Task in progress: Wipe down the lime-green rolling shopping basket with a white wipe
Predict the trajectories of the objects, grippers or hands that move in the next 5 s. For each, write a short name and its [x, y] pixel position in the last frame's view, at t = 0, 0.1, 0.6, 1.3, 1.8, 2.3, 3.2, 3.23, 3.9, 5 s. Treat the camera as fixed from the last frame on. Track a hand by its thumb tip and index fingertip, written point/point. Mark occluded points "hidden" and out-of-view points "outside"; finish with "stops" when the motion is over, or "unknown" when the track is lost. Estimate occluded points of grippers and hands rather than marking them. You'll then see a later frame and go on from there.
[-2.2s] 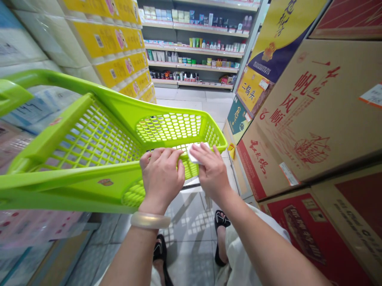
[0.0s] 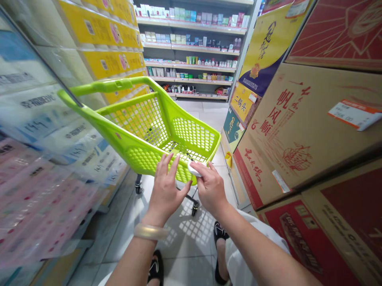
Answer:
lime-green shopping cart: [156, 135] [159, 135] [166, 137] [172, 138] stops
white wipe: [195, 168] [190, 171] [208, 158] [195, 164] [212, 156] [218, 154] [188, 171] [196, 165] [203, 161] [203, 162]
left hand: [188, 178]/[181, 155] [188, 179]/[183, 157] [176, 176]/[175, 168] [174, 176]/[174, 163] [176, 177]/[175, 163] [177, 177]/[175, 164] stops
right hand: [200, 177]/[187, 166] [195, 180]/[181, 169] [213, 167]/[200, 158] [203, 172]/[190, 163] [216, 166]/[204, 156] [220, 164]/[209, 153] [197, 178]/[183, 170] [204, 174]/[191, 164] [208, 170]/[196, 161] [209, 170]/[195, 162]

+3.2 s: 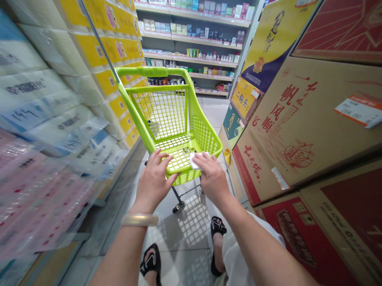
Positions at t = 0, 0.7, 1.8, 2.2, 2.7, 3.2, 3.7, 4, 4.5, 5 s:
white wipe: [196, 160] [204, 156] [203, 157] [180, 174] [202, 158] [220, 150] [213, 152] [192, 165] [210, 155] [220, 150]
right hand: [204, 169]/[191, 159] [208, 166]/[196, 156] [209, 165]/[195, 157] [192, 178]/[176, 172] [208, 166]/[195, 157] [222, 159]/[210, 150] [217, 162]/[203, 153] [200, 171]/[184, 165] [216, 163]/[202, 155] [223, 160]/[211, 149]

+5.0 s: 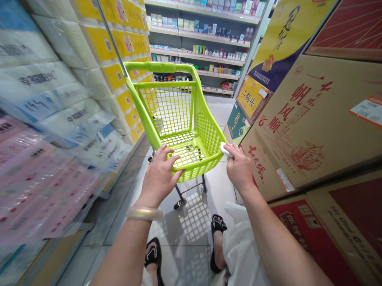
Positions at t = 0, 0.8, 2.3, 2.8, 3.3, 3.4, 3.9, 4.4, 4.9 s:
lime-green shopping cart: [178, 127] [178, 128] [181, 134] [186, 135] stops
white wipe: [226, 149] [218, 152] [196, 151] [200, 145] [194, 152] [172, 172] [172, 174] [175, 168] [173, 170]
left hand: [181, 169]/[180, 159] [178, 169]/[180, 158] [176, 175]/[172, 179] [176, 178]/[173, 180] [175, 177]/[175, 163] [171, 177]/[173, 161] [172, 176]/[172, 160] [175, 179]/[173, 173] [173, 178]/[173, 173]
right hand: [228, 158]/[217, 147] [224, 159]/[211, 153] [202, 159]/[186, 153] [203, 156]/[188, 148] [199, 161]/[184, 155] [185, 173]/[168, 172] [183, 175]/[166, 174] [185, 171]/[170, 168] [184, 174]/[168, 171]

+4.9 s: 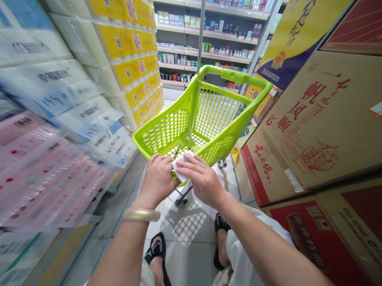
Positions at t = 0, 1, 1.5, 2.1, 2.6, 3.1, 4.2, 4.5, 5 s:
lime-green shopping cart: [196, 132] [196, 132] [195, 132] [194, 133] [194, 133] [191, 135] [186, 138] [184, 139] [181, 139]
white wipe: [182, 166] [184, 163] [184, 164] [204, 147] [209, 144] [212, 142] [191, 155] [212, 142] [194, 147]
left hand: [181, 174]/[181, 170] [182, 175]/[181, 172] [179, 175]/[179, 173] [180, 175]/[177, 176] [183, 173]/[176, 174] [189, 167]/[184, 162] [184, 165]/[179, 165] [170, 163]/[169, 170] [172, 161]/[177, 154]
right hand: [193, 170]/[177, 167] [194, 169]/[178, 165] [194, 169]/[178, 166] [209, 156]/[194, 150] [211, 155]/[197, 148] [214, 153]/[200, 144] [201, 160]/[186, 155] [216, 153]/[203, 143] [203, 152]/[188, 146]

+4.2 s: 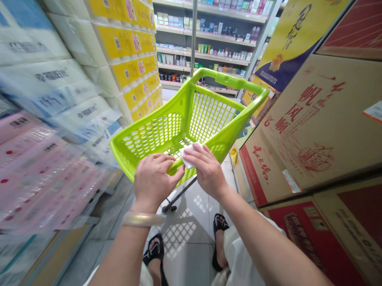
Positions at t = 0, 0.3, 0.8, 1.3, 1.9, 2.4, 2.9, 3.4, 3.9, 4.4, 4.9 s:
lime-green shopping cart: [185, 139] [183, 140] [179, 140] [180, 138] [180, 137] [179, 139] [178, 140] stops
white wipe: [190, 156] [210, 143] [192, 148] [188, 152] [189, 151] [188, 152] [185, 155] [182, 158] [177, 163] [177, 163] [180, 160]
left hand: [182, 165]/[177, 166] [169, 164]/[167, 171] [170, 162]/[175, 155] [177, 160]/[179, 160] [173, 160]/[176, 160] [171, 162]/[173, 164] [168, 165]/[170, 168] stops
right hand: [199, 161]/[184, 156] [215, 154]/[201, 144] [202, 153]/[187, 147] [200, 155]/[185, 151] [200, 157]/[184, 153] [198, 157]/[182, 154] [195, 160]/[179, 156] [193, 162]/[177, 159] [188, 166]/[172, 163] [189, 166]/[172, 163] [191, 164]/[173, 160]

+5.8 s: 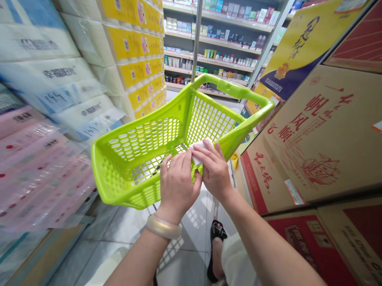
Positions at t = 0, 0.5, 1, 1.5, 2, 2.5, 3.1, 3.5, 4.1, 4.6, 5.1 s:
lime-green shopping cart: [176, 148] [165, 156] [156, 160] [155, 159] stops
white wipe: [200, 151] [201, 154] [214, 149] [210, 150] [219, 146] [216, 148] [194, 161] [213, 150] [194, 161] [195, 161] [199, 156]
left hand: [196, 170]/[195, 150] [185, 165]/[185, 161] [186, 174]/[186, 170] [182, 172]/[183, 169] [180, 172]/[182, 168] [179, 172]/[181, 168] [178, 171]/[180, 168] stops
right hand: [209, 157]/[195, 149] [209, 161]/[192, 154] [221, 158]/[204, 150] [218, 159]/[202, 152] [226, 156]/[210, 148] [222, 158]/[205, 150] [208, 164]/[190, 160] [221, 159]/[203, 153] [206, 166]/[188, 163] [206, 166]/[189, 162] [210, 162]/[192, 158]

